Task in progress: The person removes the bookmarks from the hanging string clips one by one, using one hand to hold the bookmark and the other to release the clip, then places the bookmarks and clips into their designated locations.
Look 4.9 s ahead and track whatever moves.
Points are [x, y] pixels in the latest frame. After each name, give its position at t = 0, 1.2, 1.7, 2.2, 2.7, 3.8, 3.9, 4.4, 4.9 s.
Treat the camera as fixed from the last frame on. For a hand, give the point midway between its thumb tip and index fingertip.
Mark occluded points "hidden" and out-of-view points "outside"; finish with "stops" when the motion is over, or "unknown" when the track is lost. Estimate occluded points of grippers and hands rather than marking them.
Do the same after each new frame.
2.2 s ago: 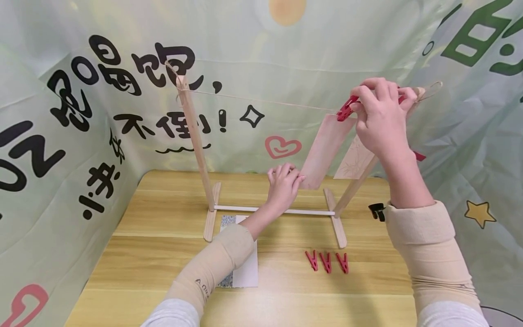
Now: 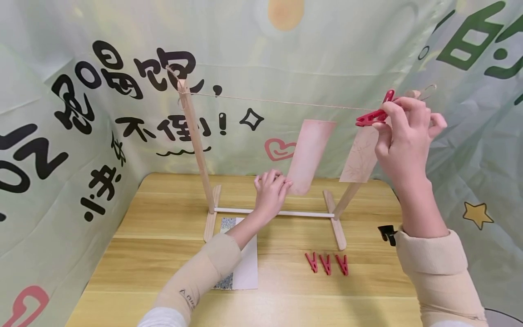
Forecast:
pink bookmark: [309, 155] [292, 170] [281, 174] [275, 184] [272, 192] [265, 208] [264, 210] [263, 221] [265, 232]
red clothespin: [371, 118] [374, 152] [373, 164] [373, 173] [370, 184] [371, 207] [370, 210] [369, 223] [367, 235]
left hand: [296, 184] [281, 198] [274, 202] [268, 211] [266, 219] [259, 236] [259, 238] [258, 249] [259, 259]
right hand: [387, 111] [388, 152] [383, 165] [383, 175] [381, 184] [375, 208] [374, 210] [373, 222] [369, 233]

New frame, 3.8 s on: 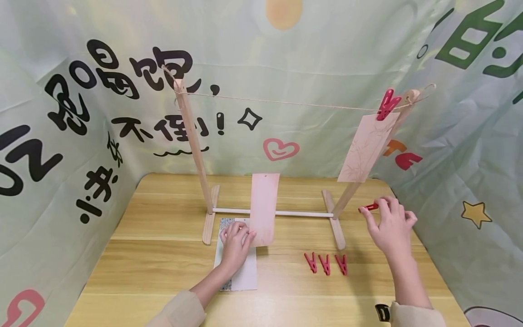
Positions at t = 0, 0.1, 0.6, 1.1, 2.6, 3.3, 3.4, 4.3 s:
pink bookmark: [264, 209] [263, 211] [262, 221] [264, 232] [258, 248] [254, 251] stops
red clothespin: [370, 207] [369, 210] [368, 222] [366, 235] [360, 259] hidden hidden hidden
left hand: [258, 237] [257, 238] [257, 250] [258, 260] [254, 275] [250, 277] stops
right hand: [374, 208] [374, 210] [372, 222] [368, 233] [361, 258] stops

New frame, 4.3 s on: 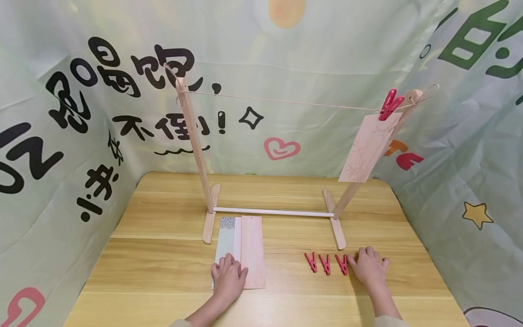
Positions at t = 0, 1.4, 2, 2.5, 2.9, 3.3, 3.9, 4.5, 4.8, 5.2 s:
left hand: [247, 275] [247, 273] [247, 269] [249, 267] [257, 260] [266, 245] [272, 221] [283, 210] [290, 204] [300, 198]
right hand: [360, 256] [359, 256] [359, 256] [360, 254] [363, 240] [368, 224] [378, 199] [391, 177] [397, 165] [404, 148]

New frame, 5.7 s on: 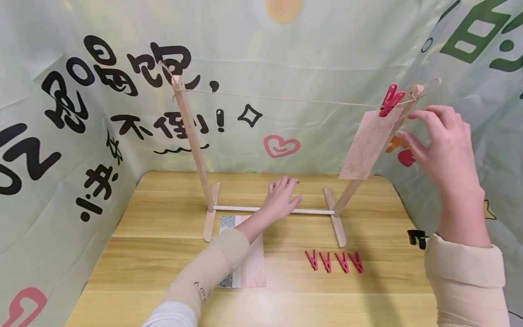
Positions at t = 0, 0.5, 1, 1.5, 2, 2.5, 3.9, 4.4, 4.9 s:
pale peach patterned bookmark: [369, 144] [369, 144] [369, 144] [369, 144] [369, 144] [369, 144] [361, 145] stops
left hand: [307, 189] [319, 189] [328, 185] [338, 179] [348, 176] [348, 172] [340, 172] stops
right hand: [413, 127] [416, 102] [415, 92] [410, 90] [401, 88] [396, 92] [399, 92] [401, 91] [408, 85]

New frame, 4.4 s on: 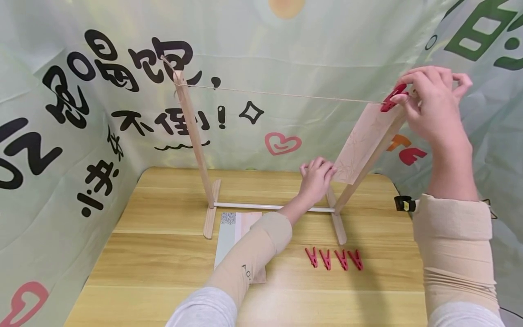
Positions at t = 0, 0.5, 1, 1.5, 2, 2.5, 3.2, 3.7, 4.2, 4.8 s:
pale peach patterned bookmark: [364, 143] [360, 144] [360, 144] [360, 145] [358, 145] [351, 150] [346, 158] [338, 168] [330, 176] [314, 189]
red clothespin: [393, 97] [399, 93] [405, 90] [410, 87] [411, 85] [418, 92] [415, 114] [408, 138] [405, 159] [396, 180]
left hand: [342, 170] [340, 171] [339, 171] [339, 172] [338, 172] [335, 179] [330, 187] [323, 195] [316, 204] [304, 216]
right hand: [405, 89] [412, 82] [419, 78] [426, 72] [427, 71] [433, 81] [427, 108] [421, 135] [410, 159] [397, 181]

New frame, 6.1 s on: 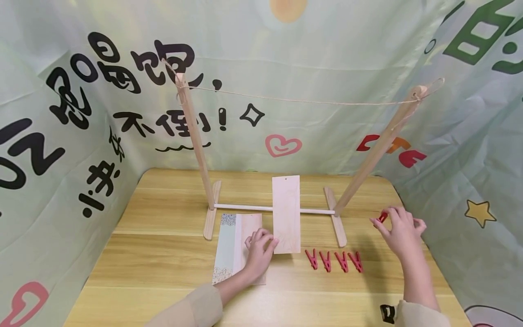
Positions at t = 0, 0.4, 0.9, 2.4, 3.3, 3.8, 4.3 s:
pale peach patterned bookmark: [287, 214] [280, 218] [277, 228] [263, 245] [260, 248] stops
red clothespin: [382, 217] [380, 227] [378, 238] [377, 261] [375, 259] hidden hidden
left hand: [283, 243] [276, 246] [273, 255] [261, 271] [257, 272] stops
right hand: [384, 219] [381, 228] [378, 240] [378, 259] stops

